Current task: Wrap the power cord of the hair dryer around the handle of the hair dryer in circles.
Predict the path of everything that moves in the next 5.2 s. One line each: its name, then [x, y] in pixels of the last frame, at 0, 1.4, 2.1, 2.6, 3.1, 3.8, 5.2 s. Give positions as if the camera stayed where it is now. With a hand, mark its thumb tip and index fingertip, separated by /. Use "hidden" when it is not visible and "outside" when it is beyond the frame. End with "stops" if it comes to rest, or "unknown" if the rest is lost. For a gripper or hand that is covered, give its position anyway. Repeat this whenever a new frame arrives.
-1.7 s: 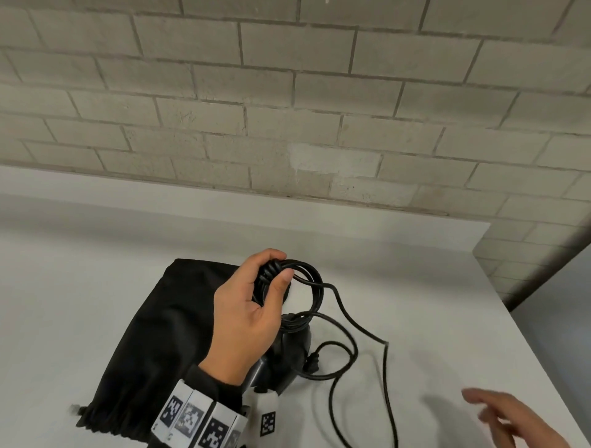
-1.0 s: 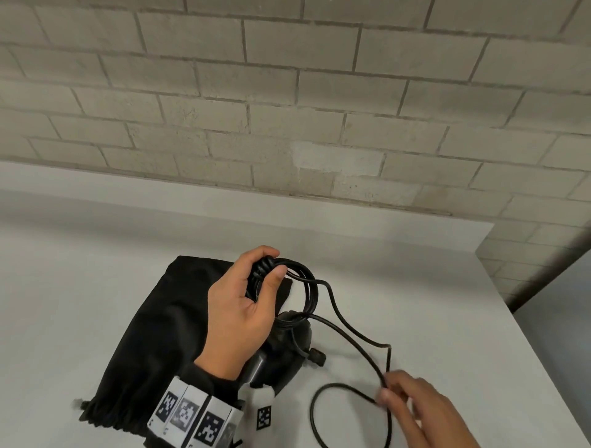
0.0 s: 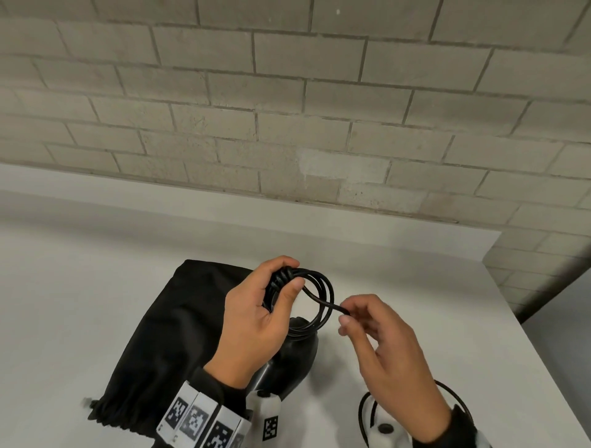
black hair dryer: [291, 358] [301, 370] [303, 363] [315, 361] stops
black power cord: [311, 299] [327, 318] [329, 304] [333, 298] [324, 296] [340, 302] [339, 304]
left hand: [299, 281]/[297, 263] [321, 301]/[309, 279] [325, 291]/[324, 271] [324, 283]/[320, 254] [317, 277]/[321, 261] [324, 280]/[320, 266] [326, 275]/[322, 268]
right hand: [341, 321]/[337, 311] [327, 285]/[319, 284] [334, 298]/[324, 294] [335, 305]/[346, 293] [339, 294]/[327, 317] [380, 312]/[361, 316] [360, 368]/[390, 331]

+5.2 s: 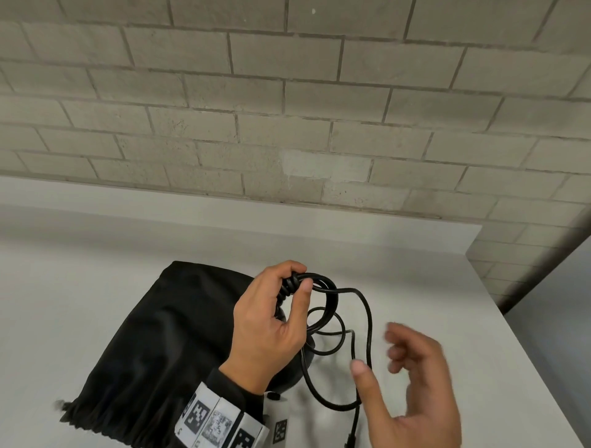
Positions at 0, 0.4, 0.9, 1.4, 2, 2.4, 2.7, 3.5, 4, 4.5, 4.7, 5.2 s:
black hair dryer: [294, 367] [288, 360] [296, 366] [295, 365] [290, 361] [292, 353] [293, 357] [286, 358] [290, 361] [286, 359] [288, 360] [292, 367]
black power cord: [320, 307] [311, 302] [321, 303] [318, 303] [316, 302] [306, 293] [310, 295] [307, 297] [310, 295] [302, 290] [306, 292] [311, 302]
left hand: [306, 278]/[302, 270] [290, 277]/[287, 263] [309, 282]/[307, 267] [301, 280]/[297, 268] [299, 277]/[291, 265] [289, 271]/[280, 257] [299, 272]/[290, 262] [293, 271]/[285, 258] [302, 276]/[295, 263] [288, 274]/[283, 259] [290, 277]/[288, 261] [298, 284]/[297, 270]
right hand: [342, 370]/[370, 332] [308, 414]/[296, 415] [337, 378]/[338, 347] [308, 385]/[300, 376] [458, 398]/[449, 405] [486, 392]/[476, 372] [379, 366]/[388, 315] [405, 423]/[404, 421] [385, 388]/[371, 370] [352, 396]/[342, 402] [375, 428]/[374, 414] [337, 308]/[335, 280]

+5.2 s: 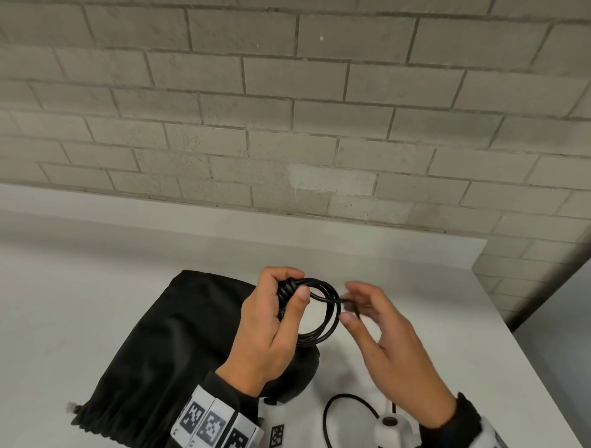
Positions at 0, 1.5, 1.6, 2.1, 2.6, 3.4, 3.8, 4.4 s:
left hand: [305, 292]/[304, 279] [310, 296]/[306, 276] [309, 295]/[312, 282] [309, 287]/[316, 281] [322, 295]/[315, 280] [314, 289]/[308, 276] [312, 286]/[305, 272] [304, 282]/[302, 269]
right hand: [342, 316]/[340, 289] [315, 322]/[312, 307] [318, 319]/[314, 315] [328, 306]/[319, 315] [326, 304]/[332, 287] [345, 295]/[346, 337] [344, 322]/[336, 326] [342, 351]/[343, 352]

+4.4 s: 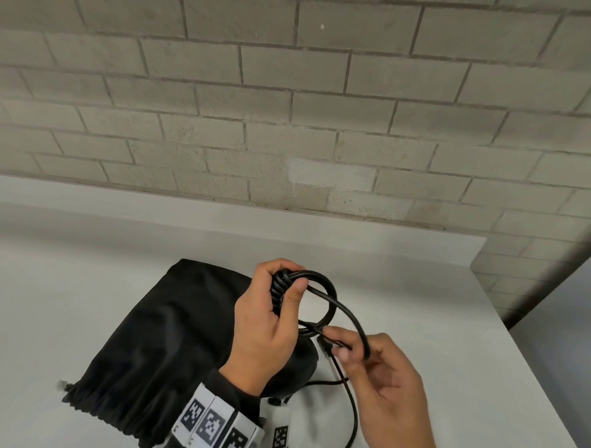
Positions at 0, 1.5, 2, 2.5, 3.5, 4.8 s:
black power cord: [315, 304] [311, 301] [304, 297] [304, 295] [302, 294] [310, 302]
left hand: [300, 280]/[298, 267] [297, 279]/[294, 266] [287, 272]/[284, 260] [288, 274]/[284, 262] [292, 272]/[288, 261] [296, 283]/[295, 262]
right hand: [337, 351]/[339, 353] [306, 358]/[317, 353] unknown

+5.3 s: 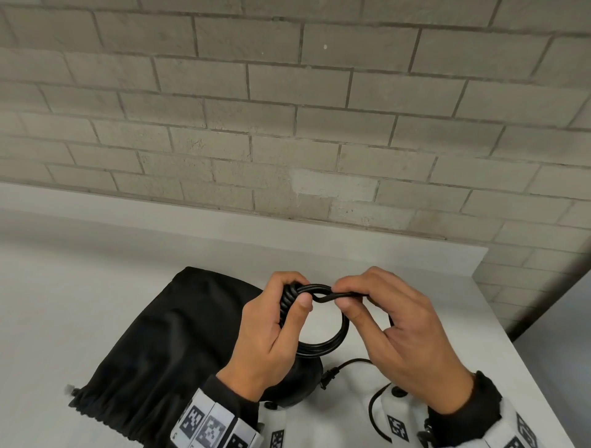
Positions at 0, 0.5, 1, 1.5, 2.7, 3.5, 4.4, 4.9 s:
black hair dryer: [300, 380] [300, 384] [300, 393] [304, 394] [317, 386] [313, 387] [311, 390] [310, 383]
black power cord: [319, 315] [323, 327] [329, 338] [333, 333] [341, 325] [332, 321] [337, 329] [333, 324]
left hand: [308, 294]/[311, 287] [317, 311]/[318, 298] [335, 328]/[319, 293] [338, 328]/[322, 293] [332, 313]/[336, 298] [325, 304]/[323, 287] [333, 306]/[326, 284] [327, 306]/[320, 286]
right hand: [342, 299]/[332, 288] [325, 295]/[317, 298] [324, 291]/[321, 298] [327, 288]/[324, 288] [337, 310]/[339, 299] [338, 320]/[329, 331] [363, 312]/[353, 347] [345, 355]/[343, 353]

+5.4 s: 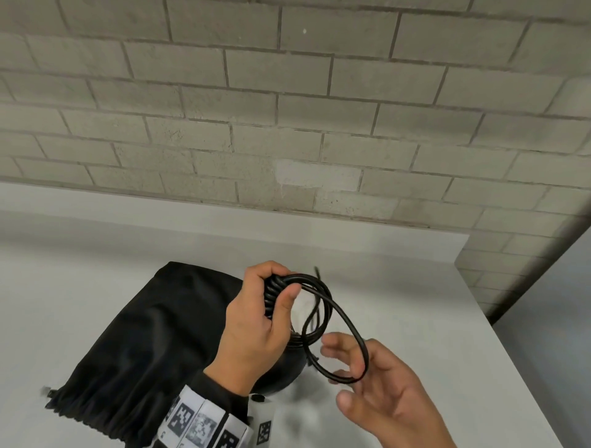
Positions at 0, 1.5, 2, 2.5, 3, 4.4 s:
left hand: [295, 288]/[288, 274] [294, 283]/[288, 273] [294, 284]/[287, 273] [287, 278]/[279, 267] [297, 279]/[290, 270] [289, 284]/[282, 271]
right hand: [337, 398]/[347, 380] [420, 355]/[408, 355] [278, 355]/[273, 364] [374, 434]/[370, 432] [335, 369]/[330, 346] [358, 367]/[368, 325]

